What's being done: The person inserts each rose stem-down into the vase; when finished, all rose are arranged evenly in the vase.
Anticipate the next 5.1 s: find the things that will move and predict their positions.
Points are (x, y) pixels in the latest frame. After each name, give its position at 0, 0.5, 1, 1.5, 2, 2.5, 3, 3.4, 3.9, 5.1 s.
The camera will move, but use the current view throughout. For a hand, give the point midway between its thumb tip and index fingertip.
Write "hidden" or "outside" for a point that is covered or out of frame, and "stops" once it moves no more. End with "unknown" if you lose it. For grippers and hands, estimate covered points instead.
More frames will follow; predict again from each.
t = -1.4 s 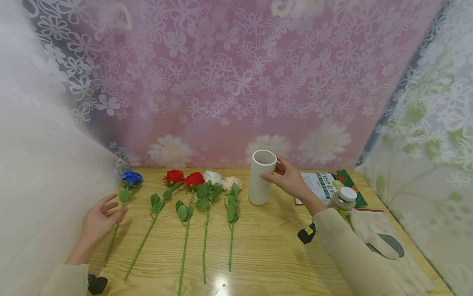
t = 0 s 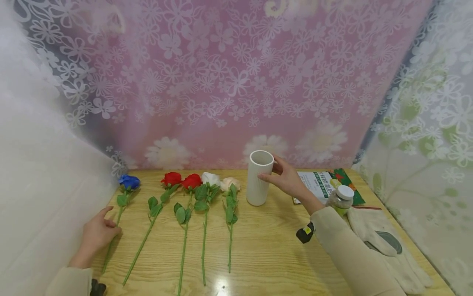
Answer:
blue rose: (122, 206) (124, 207) (126, 204) (135, 179) (153, 163) (171, 142) (189, 125) (205, 120) (225, 123) (254, 135)
left hand: (122, 216) (124, 217) (130, 215) (144, 195) (165, 176) (188, 153) (210, 135) (226, 129) (241, 134) (260, 145)

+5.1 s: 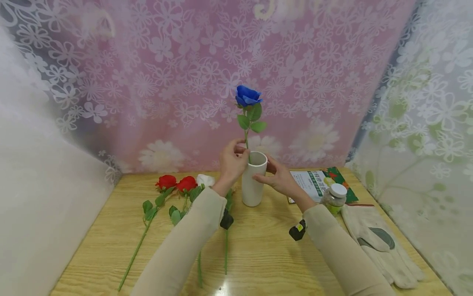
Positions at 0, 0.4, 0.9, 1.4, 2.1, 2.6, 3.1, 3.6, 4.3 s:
blue rose: (247, 136) (260, 147) stops
red rose: (151, 220) (151, 220) (151, 220) (151, 220) (151, 220) (151, 220) (151, 220) (146, 216) (143, 207)
left hand: (253, 145) (248, 152) (222, 151) (188, 158) (158, 189) (152, 200) (152, 213) (155, 219) (151, 210)

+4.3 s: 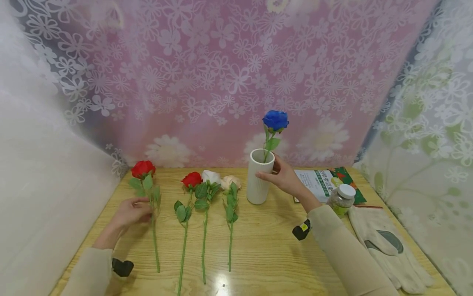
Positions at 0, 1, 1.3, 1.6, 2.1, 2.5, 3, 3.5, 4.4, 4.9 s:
red rose: (152, 206) (154, 165) (156, 156) (166, 147) (180, 124) (197, 116) (216, 119) (230, 125) (251, 141) (251, 139)
left hand: (157, 205) (162, 165) (168, 157) (177, 148) (195, 129) (210, 120) (229, 123) (241, 129) (259, 147) (247, 151)

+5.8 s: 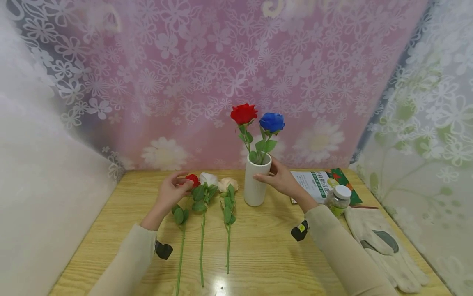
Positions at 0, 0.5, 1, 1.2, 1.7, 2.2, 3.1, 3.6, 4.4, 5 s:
red rose: (184, 224) (184, 224) (184, 224) (184, 224) (180, 224) (179, 220) (187, 169) (197, 140) (198, 122) (207, 124)
left hand: (197, 177) (187, 201) (188, 218) (190, 219) (186, 219) (184, 214) (195, 169) (209, 145) (209, 122) (215, 123)

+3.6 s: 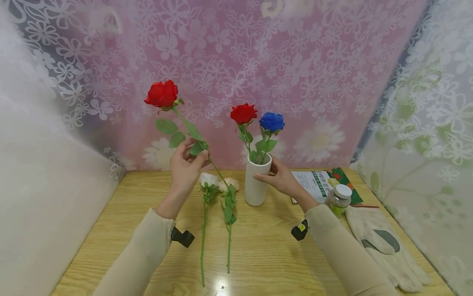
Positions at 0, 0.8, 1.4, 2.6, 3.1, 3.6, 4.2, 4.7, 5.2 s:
red rose: (197, 140) (197, 122) (206, 124) (237, 134) (241, 136) (249, 141) stops
left hand: (209, 145) (209, 123) (215, 123) (246, 138) (250, 142) (259, 150) (256, 147) (257, 149) (252, 155)

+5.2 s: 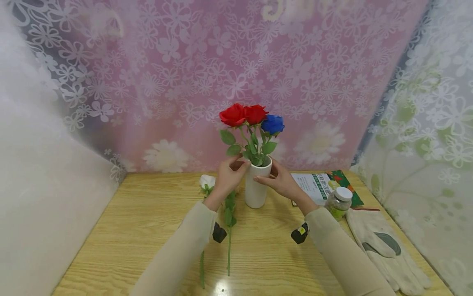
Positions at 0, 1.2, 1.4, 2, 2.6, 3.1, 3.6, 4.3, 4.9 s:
white rose: (206, 193) (206, 193) (206, 193) (204, 221) (205, 220) (205, 207) (199, 189) (194, 169) (194, 145)
left hand: (252, 157) (211, 195) (210, 199) (209, 208) (210, 210) (210, 198) (204, 183) (200, 164) (204, 146)

